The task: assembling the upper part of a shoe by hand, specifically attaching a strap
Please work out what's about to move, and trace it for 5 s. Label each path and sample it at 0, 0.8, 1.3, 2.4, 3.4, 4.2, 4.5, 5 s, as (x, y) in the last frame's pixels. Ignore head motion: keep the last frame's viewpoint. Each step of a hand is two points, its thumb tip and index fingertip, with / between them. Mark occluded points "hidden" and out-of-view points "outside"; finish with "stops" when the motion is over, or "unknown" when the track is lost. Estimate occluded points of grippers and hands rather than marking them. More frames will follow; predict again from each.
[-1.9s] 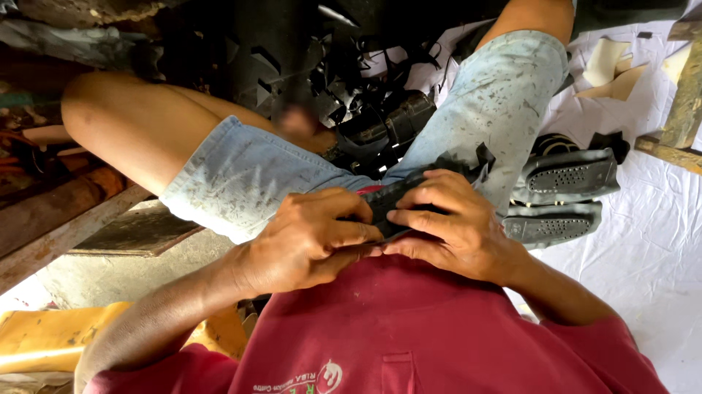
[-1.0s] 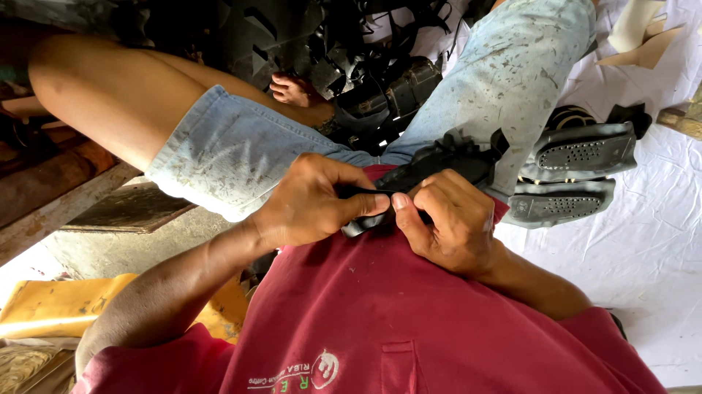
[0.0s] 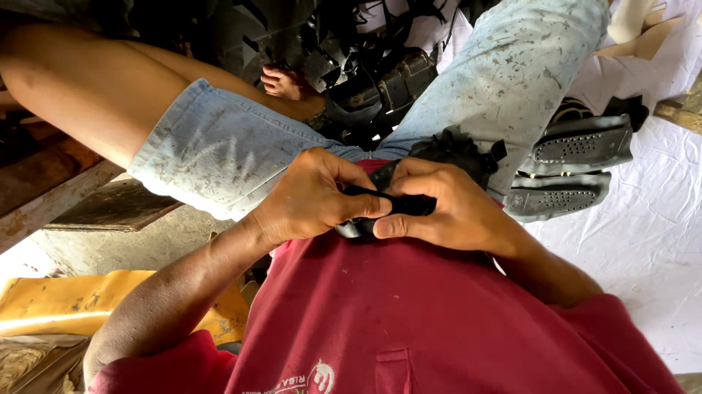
black leather-covered shoe sole: (415, 181) (402, 179) (396, 166) (405, 166) (420, 172) (425, 174) (422, 173) (419, 172)
left hand: (381, 204)/(379, 206) (286, 135)/(381, 128) (304, 136)/(359, 144) (373, 209)/(375, 181) (383, 214)/(369, 217) (386, 185)/(383, 194) (384, 190)/(385, 194) (385, 197)/(383, 198)
right hand: (373, 226)/(386, 202) (369, 218)/(391, 194) (393, 188)/(406, 161) (374, 225)/(381, 215) (392, 224)/(418, 204) (407, 184)/(435, 203) (385, 213)/(397, 191) (390, 209)/(393, 201)

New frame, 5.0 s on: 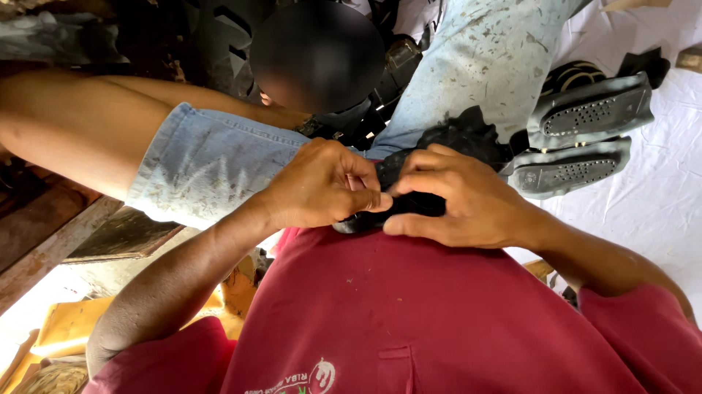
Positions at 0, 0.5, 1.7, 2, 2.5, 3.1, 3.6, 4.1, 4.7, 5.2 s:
black leather-covered shoe sole: (415, 173) (363, 195) (363, 134) (379, 194) (332, 129) (343, 130) (295, 161) (250, 178) (244, 172) (288, 131)
left hand: (382, 203)/(380, 203) (315, 219)/(341, 132) (384, 173)/(376, 132) (379, 182)/(381, 170) (342, 152)/(334, 148) (360, 175)/(353, 135) (352, 196)/(346, 153) (272, 198)/(258, 178) (303, 207)/(252, 155) (348, 180)/(333, 129)
right hand: (388, 215)/(391, 206) (382, 210)/(394, 220) (441, 146)/(436, 151) (445, 194)/(431, 242) (415, 220)/(427, 135) (428, 138)/(423, 158) (428, 165)/(423, 184) (440, 171)/(365, 205) (371, 228)/(368, 217) (386, 167)/(383, 173)

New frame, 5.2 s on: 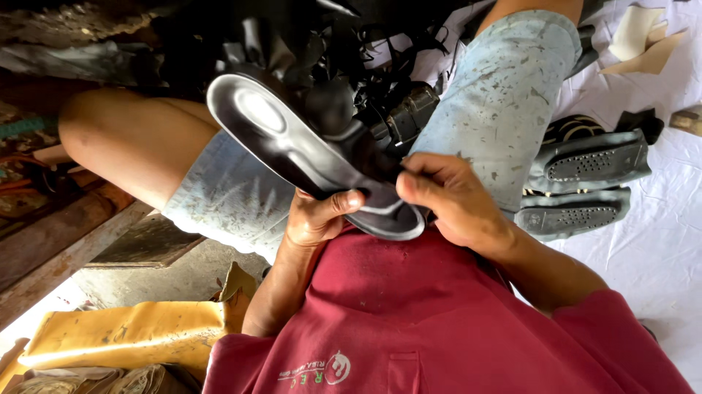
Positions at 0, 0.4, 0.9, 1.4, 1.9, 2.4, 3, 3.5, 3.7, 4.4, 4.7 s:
black leather-covered shoe sole: (316, 153) (332, 152) (334, 160) (404, 188) (410, 180) (416, 184) stops
left hand: (364, 202)/(354, 155) (375, 191)/(368, 155) (382, 199)/(372, 170) (260, 155)/(358, 169) (375, 216)/(384, 189) (392, 202)/(386, 200) (408, 223)/(406, 212) (402, 192)/(398, 198) (397, 189)/(394, 196) (399, 204)/(396, 200) (408, 204)/(400, 201)
right hand: (402, 190)/(398, 197) (400, 164)/(399, 184) (414, 180)/(405, 185) (444, 182)/(456, 173) (417, 201)/(426, 184) (429, 194)/(434, 181) (421, 217)/(436, 204) (418, 195)/(436, 196) (416, 188)/(434, 192) (418, 197)/(434, 201) (420, 197)/(434, 203)

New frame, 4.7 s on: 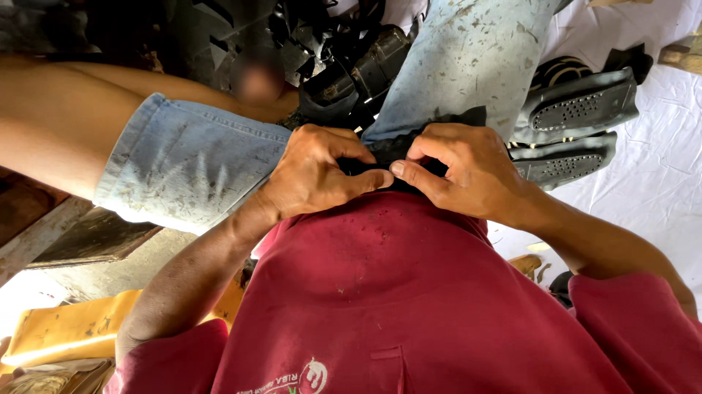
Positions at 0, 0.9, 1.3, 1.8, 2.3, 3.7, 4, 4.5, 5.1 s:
black leather-covered shoe sole: (397, 153) (269, 153) (285, 159) (284, 152) (280, 159) (279, 130) (280, 126) (311, 141) (318, 152)
left hand: (384, 174)/(374, 171) (309, 177)/(308, 135) (324, 190)/(309, 139) (316, 184)/(304, 131) (307, 199)/(307, 168) (315, 178)/(271, 99) (306, 160)/(268, 96) (348, 189)/(264, 103) (303, 173)/(264, 118)
right hand: (398, 164)/(414, 170) (371, 137)/(342, 160) (359, 150)/(358, 168) (333, 178)/(337, 179) (340, 207)/(340, 197) (352, 225)/(370, 231) (350, 226)/(360, 214) (372, 209)/(382, 190) (358, 185)/(362, 181)

